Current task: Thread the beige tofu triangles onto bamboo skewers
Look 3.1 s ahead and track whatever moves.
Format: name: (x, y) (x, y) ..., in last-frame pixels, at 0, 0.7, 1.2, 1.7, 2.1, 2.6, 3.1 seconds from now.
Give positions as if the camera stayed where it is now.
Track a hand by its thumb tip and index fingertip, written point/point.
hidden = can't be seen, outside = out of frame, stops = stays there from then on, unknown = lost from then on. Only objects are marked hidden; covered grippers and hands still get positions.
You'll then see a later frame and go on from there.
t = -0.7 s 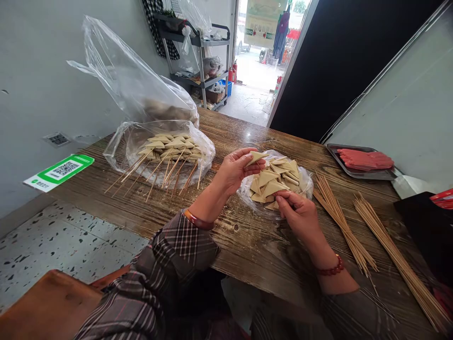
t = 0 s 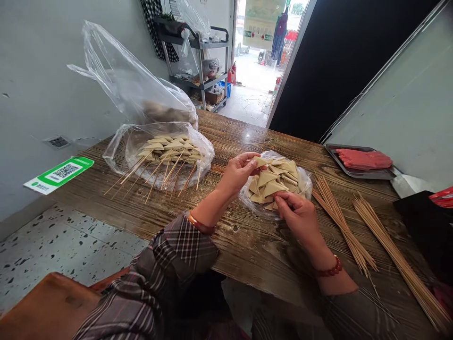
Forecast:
beige tofu triangle: (259, 162) (264, 164) stops
left hand: (263, 161)/(262, 158) (266, 162)/(266, 160) (265, 159)/(267, 159) (266, 160)/(272, 166) (266, 161)/(273, 166) (269, 164)/(277, 169) (256, 157)/(274, 164)

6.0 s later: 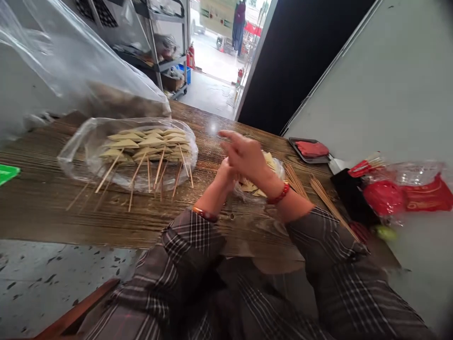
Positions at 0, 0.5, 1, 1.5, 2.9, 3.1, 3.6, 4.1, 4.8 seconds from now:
bamboo skewer: hidden hidden hidden hidden (286, 169) (283, 167) (281, 169) (275, 175) (272, 174)
left hand: (243, 153)/(245, 153) (243, 156)/(247, 157) (242, 155)/(246, 155) (243, 156)/(247, 157) (262, 176)/(265, 172) (258, 179)/(263, 172) (260, 182)/(260, 181) (263, 162)/(260, 166) (268, 169)/(267, 161)
right hand: (221, 141)/(218, 134) (299, 170)/(295, 170) (287, 175)/(290, 169) (300, 174)/(295, 177) (291, 175)/(285, 171) (288, 173)/(282, 170) (287, 176)/(282, 172) (280, 181)/(274, 176) (278, 182)/(271, 176)

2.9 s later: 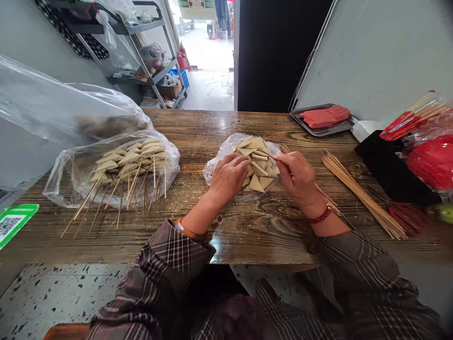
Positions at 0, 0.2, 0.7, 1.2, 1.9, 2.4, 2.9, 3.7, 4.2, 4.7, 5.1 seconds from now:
bamboo skewer: (271, 157) (271, 155) (265, 158) (259, 168) (257, 166) (264, 162) (252, 169) stops
beige tofu triangle: hidden hidden hidden (241, 156) (243, 163) (242, 158) (239, 158) (240, 159) (240, 159) (244, 162) (247, 163)
left hand: (248, 171)/(253, 165) (246, 174)/(252, 165) (250, 177)/(252, 175) (238, 156)/(239, 160) (243, 164)/(244, 153) (240, 160)/(237, 162) (234, 157)/(237, 155) (237, 158)/(237, 154) (238, 158)/(236, 155) (245, 161)/(242, 156) (248, 163)/(246, 153)
right hand: (278, 163)/(272, 160) (277, 160)/(272, 158) (273, 166)/(267, 162) (266, 174)/(259, 169) (265, 175)/(256, 169) (271, 168)/(264, 166) (262, 180)/(252, 175) (257, 183)/(248, 177) (258, 183)/(249, 176) stops

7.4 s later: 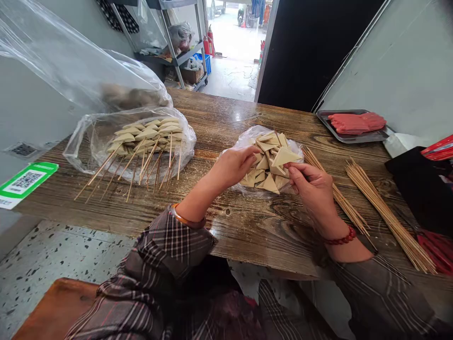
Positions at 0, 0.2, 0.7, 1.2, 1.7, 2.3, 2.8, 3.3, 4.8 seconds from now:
bamboo skewer: (286, 163) (285, 164) (283, 165) (283, 166) (281, 166) (281, 167) (276, 173) (269, 180) (269, 180)
beige tofu triangle: (284, 157) (284, 157) (281, 158) (281, 159) (279, 160) (279, 161) (274, 167) (265, 174) (265, 174)
beige tofu triangle: hidden hidden hidden hidden hidden (243, 166) (240, 144) (241, 145) (246, 148)
left hand: (255, 157)/(259, 156) (244, 161)/(253, 162) (238, 166)/(245, 165) (239, 167)/(243, 166) (237, 171)/(242, 162) (242, 172)/(239, 167) (249, 150)/(247, 145) (240, 142)/(241, 138) (246, 146)/(246, 140)
right hand: (289, 169)/(283, 166) (288, 168)/(281, 166) (286, 170)/(280, 168) (284, 170)/(279, 169) (284, 171)/(279, 170) (283, 172)/(279, 171) (279, 179)/(274, 177) (273, 185)/(268, 184) (273, 184)/(267, 184)

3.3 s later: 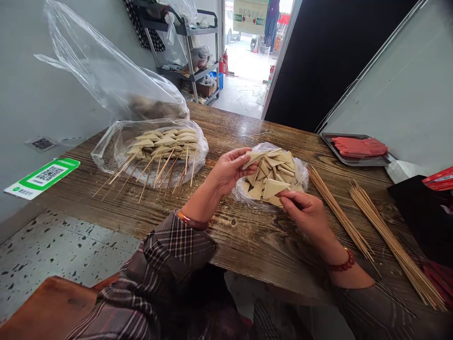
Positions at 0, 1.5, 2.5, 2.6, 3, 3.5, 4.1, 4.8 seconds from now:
beige tofu triangle: (253, 159) (257, 162) (263, 166) (266, 165) (266, 166) (270, 171) (265, 165) (272, 174)
left hand: (252, 156)/(253, 152) (258, 160)/(258, 154) (264, 162)/(263, 157) (265, 162)/(265, 160) (270, 166)/(275, 170) (276, 170)/(281, 178) (269, 165)/(275, 169) (277, 171)/(283, 176)

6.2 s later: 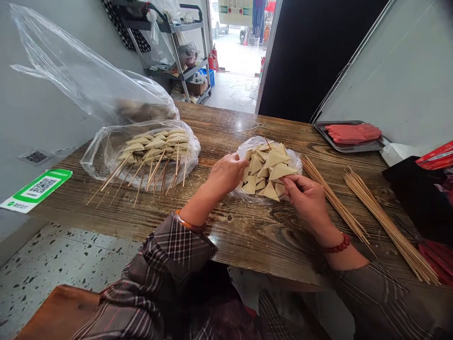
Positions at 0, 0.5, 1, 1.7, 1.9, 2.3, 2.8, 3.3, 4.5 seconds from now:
bamboo skewer: (282, 173) (281, 173) (280, 174) (268, 187) stops
beige tofu triangle: (281, 171) (281, 172) (279, 172) (267, 186) stops
beige tofu triangle: (275, 158) (274, 158) (273, 160) (258, 175) stops
beige tofu triangle: hidden (249, 164) (252, 157) (238, 153) (238, 153) (238, 153) (243, 153) (247, 156) (250, 157)
left hand: (242, 169)/(247, 168) (243, 168)/(251, 167) (250, 163)/(249, 161) (235, 151)/(239, 146) (235, 151)/(239, 146) (235, 151)/(240, 146) (242, 150)/(243, 146) (247, 154)/(249, 149) (251, 155)/(251, 147)
right hand: (285, 180)/(279, 181) (283, 180)/(278, 182) (283, 181)/(277, 185) (272, 193)/(269, 198) stops

